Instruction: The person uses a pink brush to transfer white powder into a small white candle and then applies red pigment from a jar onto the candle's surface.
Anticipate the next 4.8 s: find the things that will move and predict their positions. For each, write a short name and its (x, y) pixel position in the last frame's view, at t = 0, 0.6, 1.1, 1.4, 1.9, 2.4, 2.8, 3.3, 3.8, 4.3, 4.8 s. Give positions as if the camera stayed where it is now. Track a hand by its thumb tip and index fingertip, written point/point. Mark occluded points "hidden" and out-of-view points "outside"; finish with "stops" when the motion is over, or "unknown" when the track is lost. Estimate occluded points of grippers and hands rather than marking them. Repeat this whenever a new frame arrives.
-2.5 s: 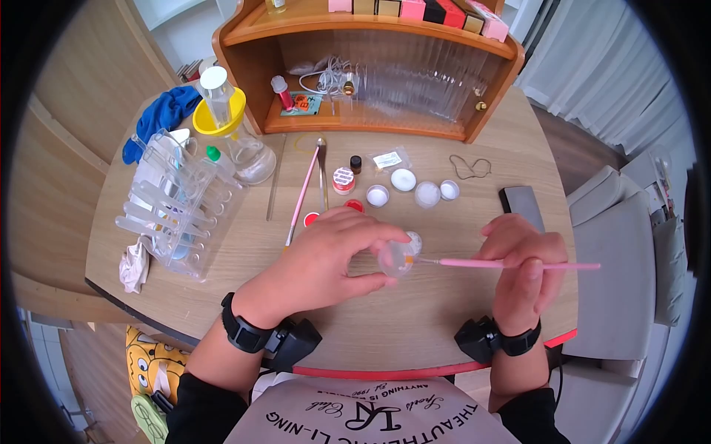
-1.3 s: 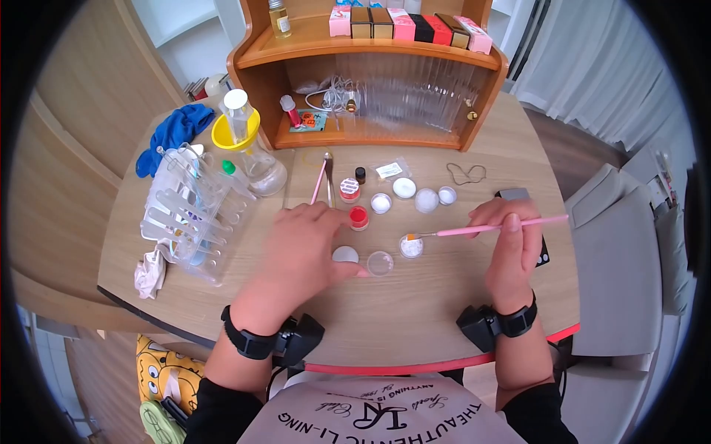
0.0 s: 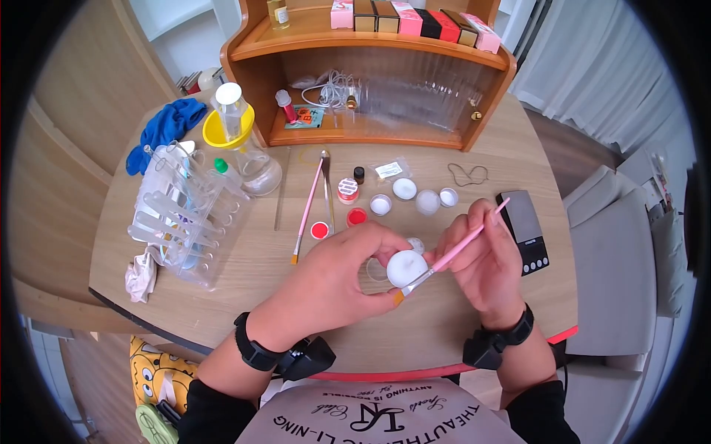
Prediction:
pink paintbrush: (455, 250) (494, 244) (505, 255) (505, 258) (505, 268) (497, 277) stops
white tealight candle: (407, 269) (402, 256) (401, 254) (400, 254) (395, 253) (393, 249) (393, 249) stops
left hand: (398, 296)/(401, 253) (395, 287)/(405, 236) (395, 281)/(404, 234) (393, 281)/(401, 235) (396, 282)/(392, 233) (396, 281)/(388, 229) (397, 272)/(391, 227) unknown
right hand: (498, 208)/(475, 227) (549, 213)/(521, 225) (566, 253)/(534, 247) (561, 263)/(530, 252) (559, 284)/(532, 263) (543, 307)/(515, 282) (542, 304)/(512, 279) (538, 295)/(510, 274) stops

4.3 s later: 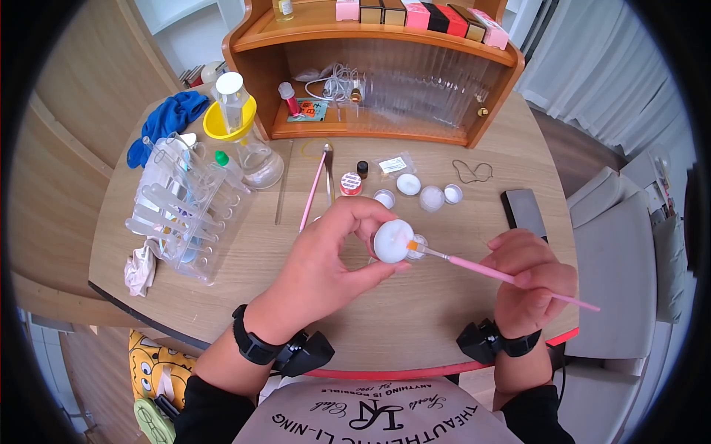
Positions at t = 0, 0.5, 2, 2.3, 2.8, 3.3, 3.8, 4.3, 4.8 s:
pink paintbrush: (503, 276) (504, 273) (504, 266) (492, 277) (491, 275) (505, 256) (512, 252) (512, 259) (509, 264)
right hand: (544, 301)/(518, 277) (545, 300)/(515, 276) (544, 280)/(514, 268) (537, 294)/(506, 275) (534, 292)/(505, 276) (544, 268)/(514, 255) (554, 262)/(524, 250) (552, 266)/(521, 258) (552, 270)/(523, 260)

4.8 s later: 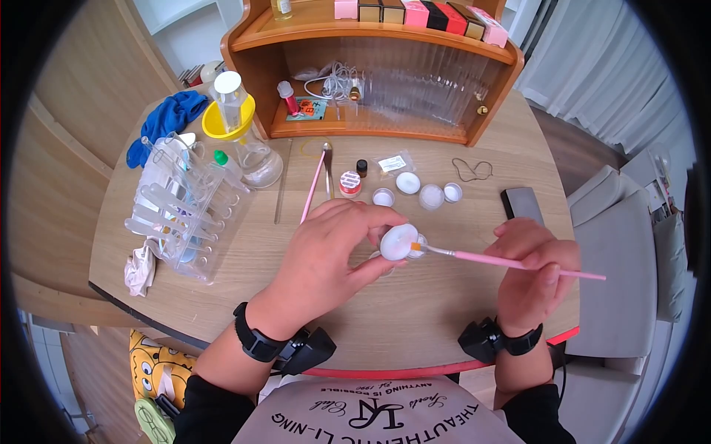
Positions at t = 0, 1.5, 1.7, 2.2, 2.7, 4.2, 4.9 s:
pink paintbrush: (509, 263) (516, 238) (506, 211) (501, 211) (495, 230) (503, 253) (491, 268)
white tealight candle: (399, 242) (386, 228) (388, 230) (388, 231) (385, 226) (390, 230) (391, 231)
left hand: (392, 266)/(395, 223) (387, 261)/(379, 203) (388, 262)/(383, 205) (389, 264)/(382, 205) (387, 261)/(379, 202) (387, 251)/(386, 212) (386, 251)/(385, 212)
right hand: (552, 269)/(523, 259) (558, 191)/(531, 213) (539, 190)/(524, 197) (529, 197)/(518, 202) (521, 223)/(512, 222) (496, 261)/(502, 250) (490, 268)/(490, 262)

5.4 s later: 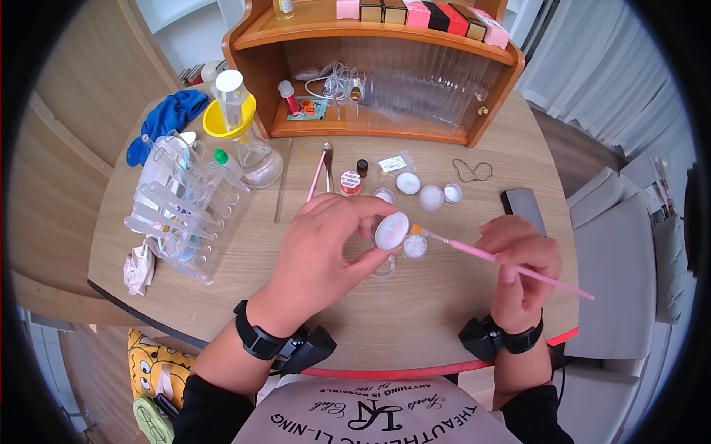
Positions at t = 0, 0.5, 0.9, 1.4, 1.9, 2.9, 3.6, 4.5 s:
pink paintbrush: (502, 261) (503, 264) (496, 269) (498, 267) (495, 271) (492, 262) (482, 263) (501, 248)
white tealight candle: (391, 231) (391, 231) (392, 231) (392, 231) (392, 230) (396, 235) (395, 235) (405, 242)
left hand: (386, 251)/(386, 212) (385, 252)/(386, 213) (385, 252)/(386, 214) (385, 251)/(387, 214) (389, 248)/(389, 214) (394, 267)/(393, 214) (398, 265)/(393, 212) (395, 276)/(416, 214)
right hand: (494, 264)/(493, 263) (490, 272)/(491, 267) (485, 274)/(486, 268) (485, 273)/(487, 270) (481, 277)/(484, 271) (500, 263)/(501, 257) (488, 267)/(489, 264) (509, 248)/(511, 242)

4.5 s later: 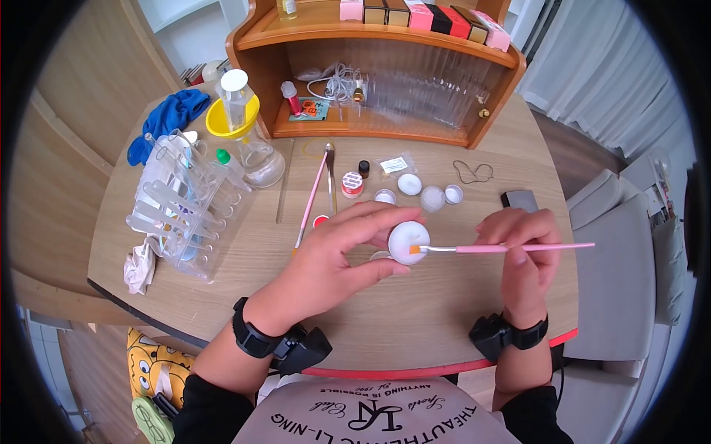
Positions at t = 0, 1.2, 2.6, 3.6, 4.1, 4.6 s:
pink paintbrush: (502, 249) (516, 243) (510, 235) (508, 250) (509, 252) (465, 228)
white tealight candle: (408, 242) (407, 248) (404, 244) (407, 244) (406, 243) (329, 174)
left hand: (397, 276)/(418, 215) (397, 255)/(423, 229) (387, 242)/(413, 227) (400, 265)/(409, 221) (403, 270)/(406, 220) (329, 188)/(334, 148)
right hand: (510, 249)/(512, 242) (527, 244)/(527, 236) (516, 239)/(517, 233) (521, 248)/(514, 239) (526, 246)/(516, 244) (466, 232)/(465, 225)

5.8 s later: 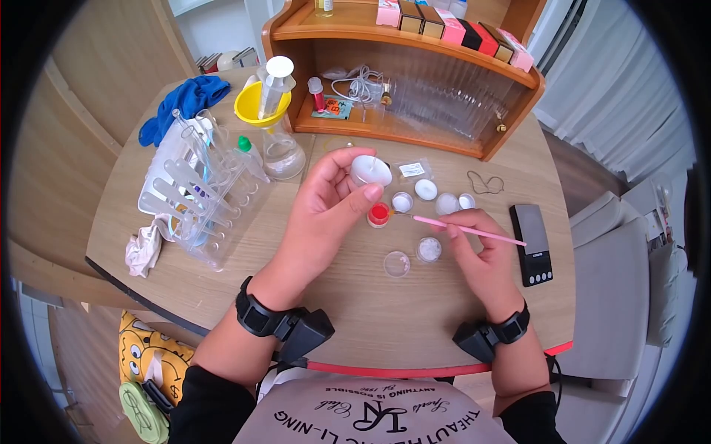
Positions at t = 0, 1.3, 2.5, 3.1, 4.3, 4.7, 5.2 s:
pink paintbrush: (459, 228) (532, 229) (524, 243) (511, 244) (518, 245) stops
white tealight candle: (371, 172) (437, 244) (437, 248) (432, 242) (421, 226) stops
left hand: (376, 186)/(373, 153) (429, 257)/(441, 224) (431, 260)/(446, 230) (424, 246)/(445, 229) (411, 227)/(430, 214) (413, 226)/(430, 207) (411, 224)/(429, 205)
right hand: (446, 232)/(440, 222) (568, 223)/(547, 221) (554, 241)/(536, 237) (535, 251)/(525, 242) (528, 250)/(520, 241) stops

